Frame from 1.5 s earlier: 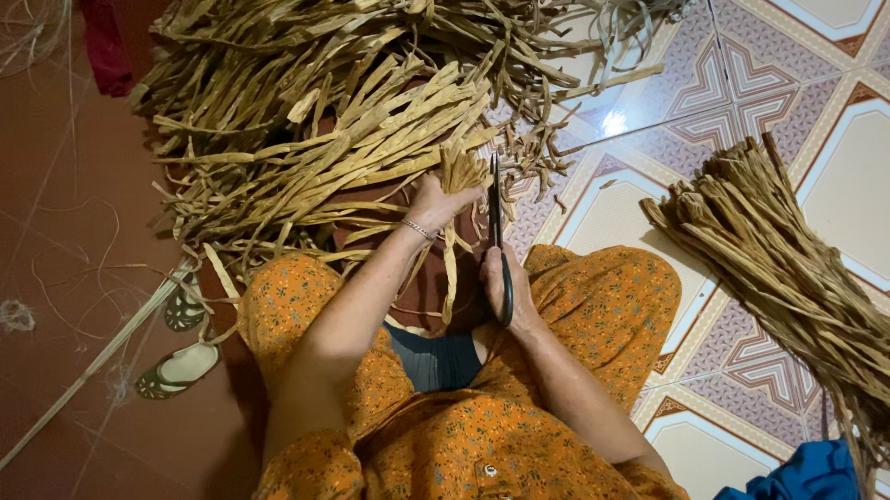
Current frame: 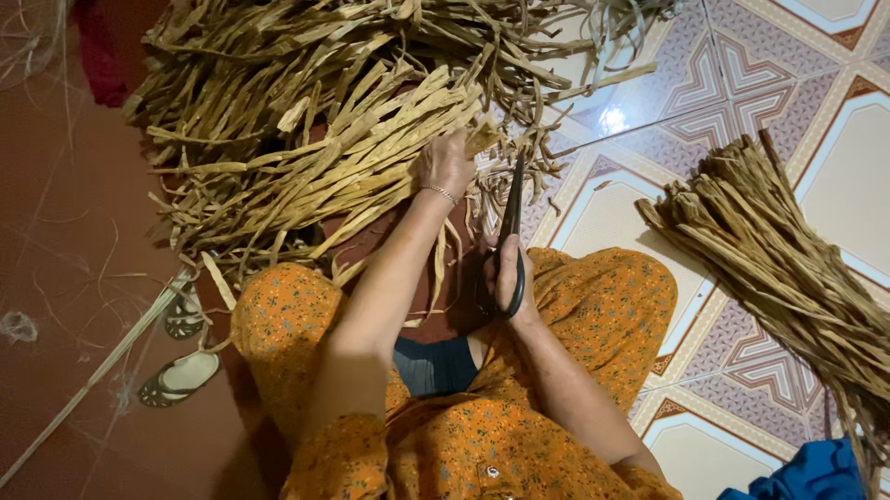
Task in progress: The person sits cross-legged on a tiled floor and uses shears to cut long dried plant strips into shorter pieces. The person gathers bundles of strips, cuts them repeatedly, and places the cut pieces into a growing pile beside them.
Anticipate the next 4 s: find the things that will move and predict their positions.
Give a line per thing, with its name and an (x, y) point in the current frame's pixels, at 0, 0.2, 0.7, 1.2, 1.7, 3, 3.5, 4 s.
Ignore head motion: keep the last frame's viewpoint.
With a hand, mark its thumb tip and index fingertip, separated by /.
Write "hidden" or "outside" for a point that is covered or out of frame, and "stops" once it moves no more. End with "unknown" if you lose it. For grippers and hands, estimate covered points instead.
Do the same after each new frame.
black shears: (510, 233) (511, 236) (492, 243) (492, 239) (538, 235) (489, 242) (497, 236) (514, 233)
handful of dried plant strips: (473, 142) (470, 138) (442, 173) (447, 174) (475, 179) (445, 174) (440, 174) (470, 124)
left hand: (463, 156)/(466, 156) (456, 149)/(460, 148) (463, 190)/(445, 185) (470, 192)/(445, 189) (489, 191)/(479, 189) (472, 191)/(426, 184) (466, 186)/(447, 180) (466, 135)/(468, 126)
right hand: (516, 237)/(487, 245) (513, 241)/(489, 249) (487, 255)/(480, 261) (487, 252)/(485, 257) (544, 232)/(516, 233) (485, 253)/(481, 259) (495, 245)/(486, 256) (519, 236)/(494, 242)

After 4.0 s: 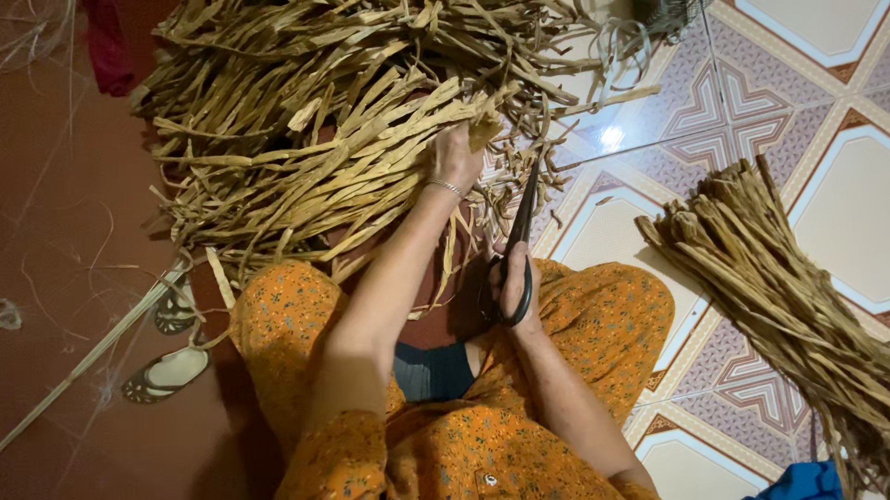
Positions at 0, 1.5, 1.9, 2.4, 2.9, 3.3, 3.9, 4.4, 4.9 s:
black shears: (519, 242) (490, 249) (499, 244) (504, 244) (495, 245) (497, 246) (489, 249) (493, 250) (521, 236)
handful of dried plant strips: (480, 133) (449, 174) (458, 185) (355, 134) (367, 132) (435, 160) (436, 165) (444, 168) (400, 139)
left hand: (475, 143)/(478, 135) (473, 192)/(470, 196) (483, 207)/(475, 209) (382, 143)/(369, 148) (381, 147)/(370, 141) (471, 176)/(436, 177) (466, 183)/(448, 183) (474, 188)/(426, 184) (430, 150)/(418, 154)
right hand: (524, 246)/(498, 250) (486, 259)/(480, 270) (500, 252)/(480, 262) (504, 250)/(488, 258) (495, 254)/(484, 264) (492, 259)/(488, 265) (485, 264)/(490, 251) (492, 258)/(489, 265) (527, 240)/(499, 246)

